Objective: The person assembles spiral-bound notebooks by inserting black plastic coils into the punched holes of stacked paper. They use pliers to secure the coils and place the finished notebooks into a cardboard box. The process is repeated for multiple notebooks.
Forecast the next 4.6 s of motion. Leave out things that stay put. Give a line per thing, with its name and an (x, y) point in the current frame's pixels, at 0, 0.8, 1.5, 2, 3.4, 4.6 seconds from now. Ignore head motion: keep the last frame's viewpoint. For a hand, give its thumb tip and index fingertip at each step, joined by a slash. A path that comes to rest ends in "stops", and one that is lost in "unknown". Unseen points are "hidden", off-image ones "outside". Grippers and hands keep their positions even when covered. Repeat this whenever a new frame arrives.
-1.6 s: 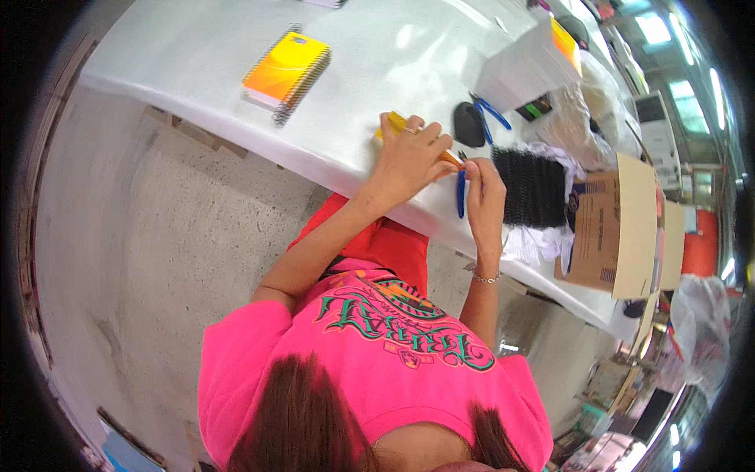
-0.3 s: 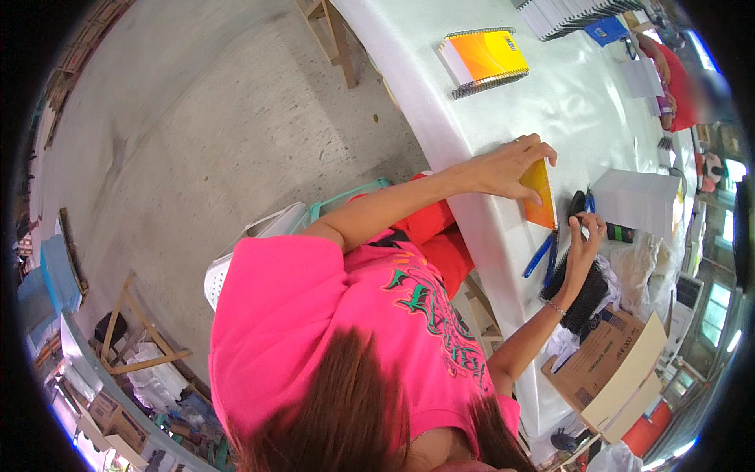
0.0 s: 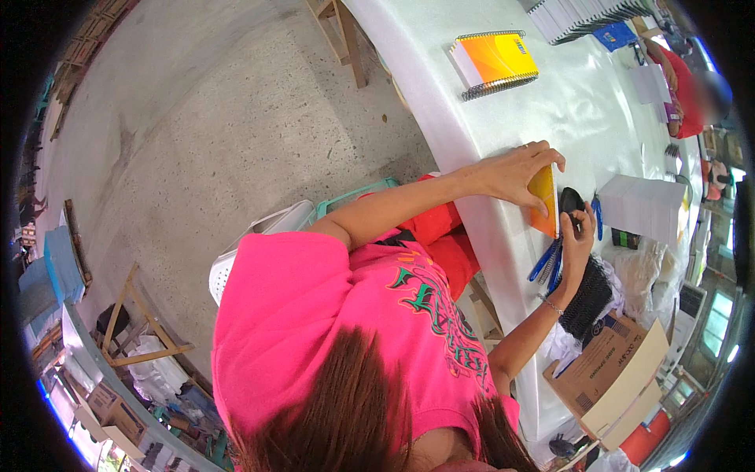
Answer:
yellow-orange notebook: (544, 201) (539, 202) (537, 206) (528, 198) stops
black rubber pad: (571, 205) (562, 245) (564, 242) (559, 241) (560, 197) (554, 190)
blue-handled pliers: (550, 258) (550, 258) (550, 258) (550, 258) (550, 258) (518, 222)
black spiral coil: (550, 260) (534, 267) (542, 253) (536, 246) (542, 213) (542, 201)
left hand: (540, 211)/(559, 170) (534, 219)/(549, 175) (531, 220)/(559, 171) (523, 217)/(553, 163) (524, 204)/(545, 159) (521, 181)/(529, 174)
right hand: (565, 215)/(569, 215) (564, 263)/(566, 268) (562, 255)/(564, 259) (550, 256)/(555, 254) (556, 211)/(553, 210) (497, 229)/(536, 217)

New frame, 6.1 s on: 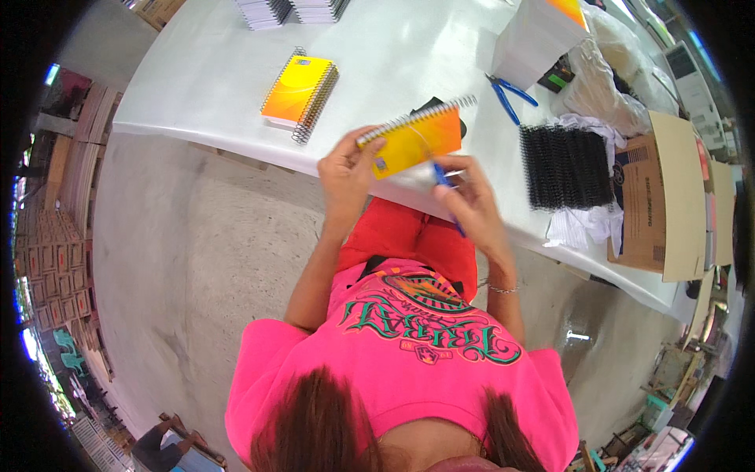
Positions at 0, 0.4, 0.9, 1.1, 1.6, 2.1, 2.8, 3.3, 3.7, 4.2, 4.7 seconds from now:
yellow-orange notebook: (410, 142) (292, 80) (296, 85) (298, 86) (304, 79) (306, 78) (307, 76) (299, 83) stops
blue-handled pliers: (444, 184) (496, 143) stops
black spiral coil: (415, 119) (269, 69) (278, 72) (280, 73) hidden hidden hidden hidden hidden hidden (278, 75)
left hand: (378, 143)/(375, 128) (261, 83)/(256, 83) (264, 92)/(259, 95) (266, 95)/(261, 97) (325, 99)/(281, 53) (320, 112)/(295, 50) (316, 112)/(294, 50) (343, 82)/(297, 39) (338, 84)/(303, 34) (350, 74)/(307, 26) (456, 136)/(456, 95)
right hand: (441, 187)/(441, 164) (484, 148)/(494, 130) stops

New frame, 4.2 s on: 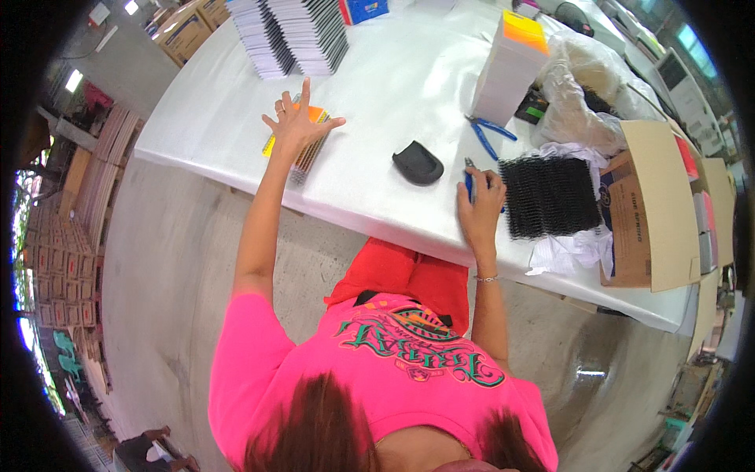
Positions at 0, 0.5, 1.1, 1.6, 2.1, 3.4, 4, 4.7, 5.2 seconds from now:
black rubber pad: (418, 164) (428, 155) (438, 136) stops
left hand: (344, 124)/(306, 79) (438, 176)/(437, 138) (447, 154)/(444, 121) stops
right hand: (462, 187)/(471, 171) (463, 189)/(471, 172) (464, 189)/(472, 174) (465, 189)/(473, 174) (465, 188)/(472, 172) (464, 187)/(471, 172) (469, 188)/(477, 173) (547, 44)/(555, 57) (542, 45)/(553, 48)

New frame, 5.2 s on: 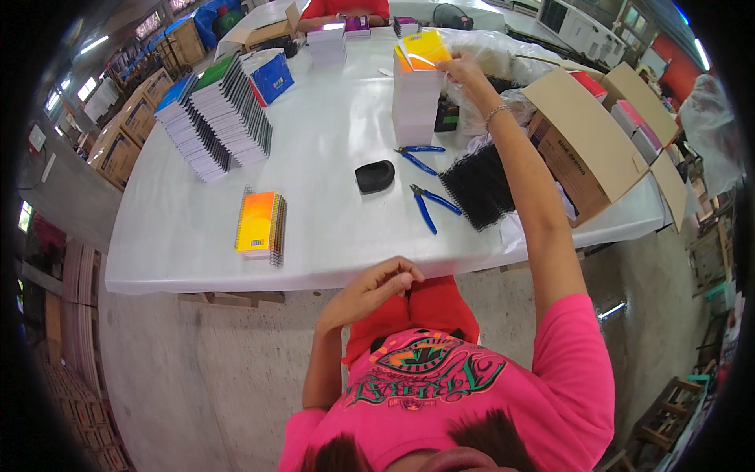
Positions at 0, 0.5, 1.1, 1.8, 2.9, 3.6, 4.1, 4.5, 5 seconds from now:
yellow-orange notebook: (423, 51) (390, 221) (375, 230) (381, 228) (381, 227) (377, 227) (376, 224) (360, 228) (353, 232)
black rubber pad: (375, 177) (375, 177) (375, 177) (375, 177) (375, 177) (375, 177) (375, 177) (375, 177) (391, 191)
black spiral coil: hidden hidden hidden (514, 173) (425, 226) (420, 219) (416, 222) (427, 226) (419, 227)
left hand: (409, 278)/(417, 281) (372, 225)/(379, 201) (370, 238)/(378, 225) (416, 230)/(388, 221) (416, 231)/(393, 221) (402, 226)/(389, 213) (388, 223)/(362, 207) (366, 228)/(336, 211) (371, 231)/(333, 212)
right hand: (431, 61)/(442, 59) (411, 216)/(395, 199) (507, 196)/(513, 183) (507, 172)/(506, 166) (429, 230)/(423, 221) (421, 221)/(419, 215) (414, 225)/(411, 218) (382, 196)/(384, 189) (399, 179)/(391, 192)

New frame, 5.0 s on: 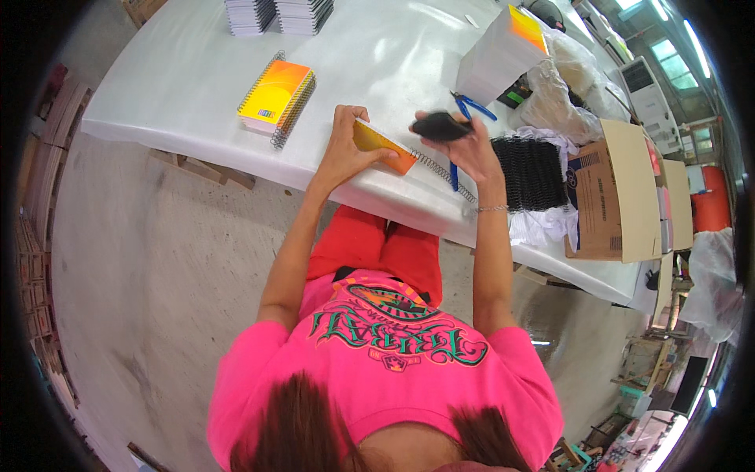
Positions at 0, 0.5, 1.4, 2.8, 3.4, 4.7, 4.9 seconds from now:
yellow-orange notebook: (385, 146) (383, 149) (386, 149) (392, 152) (405, 144) (342, 94) (302, 69)
black rubber pad: (440, 126) (429, 151) (429, 139) (407, 122) (416, 124) stops
blue-handled pliers: (455, 172) (455, 172) (455, 172) (455, 172) (473, 177) (458, 160) (462, 160)
black spiral coil: (445, 176) (439, 183) (425, 172) (401, 152) (416, 135) (345, 69) (298, 41)
left hand: (395, 155)/(365, 117) (397, 159)/(366, 105) (401, 162)/(375, 102) (402, 163)/(383, 108) (387, 134)/(386, 126) (323, 104)/(319, 86) (266, 72)/(262, 53)
right hand: (455, 120)/(438, 127) (445, 150)/(441, 145) (422, 150)/(432, 146) (409, 133)/(417, 129) (450, 185)/(480, 166) (443, 168)/(450, 150) (454, 166)/(464, 149)

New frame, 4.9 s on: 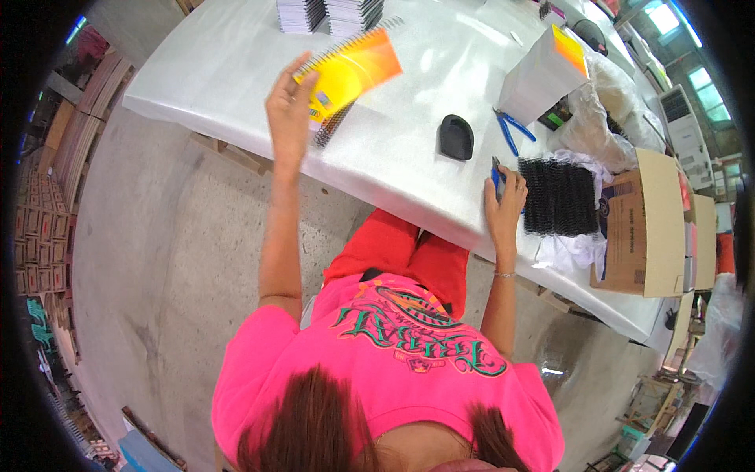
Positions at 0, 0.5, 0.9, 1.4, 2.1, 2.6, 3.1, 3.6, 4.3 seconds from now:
yellow-orange notebook: (349, 74) (322, 93) stops
yellow-orange notebook: (569, 50) (569, 50) (569, 50) (569, 50) (524, 92) (436, 172) (421, 168) stops
black spiral coil: (347, 47) (340, 108) stops
left hand: (314, 73)/(310, 55) (352, 55)/(363, 62) (355, 74)/(364, 80) (357, 70)/(371, 73) (497, 112)/(545, 101) (417, 165)/(439, 160) (437, 184)/(433, 160) (446, 187)/(433, 158) (445, 190)/(435, 163)
right hand: (490, 183)/(501, 167) (488, 183)/(498, 168) (487, 183)/(498, 168) (565, 99)/(567, 97) (538, 115)/(546, 92) (576, 203)/(585, 200) (599, 222)/(601, 221) (587, 226)/(593, 226) (597, 228)/(595, 232)

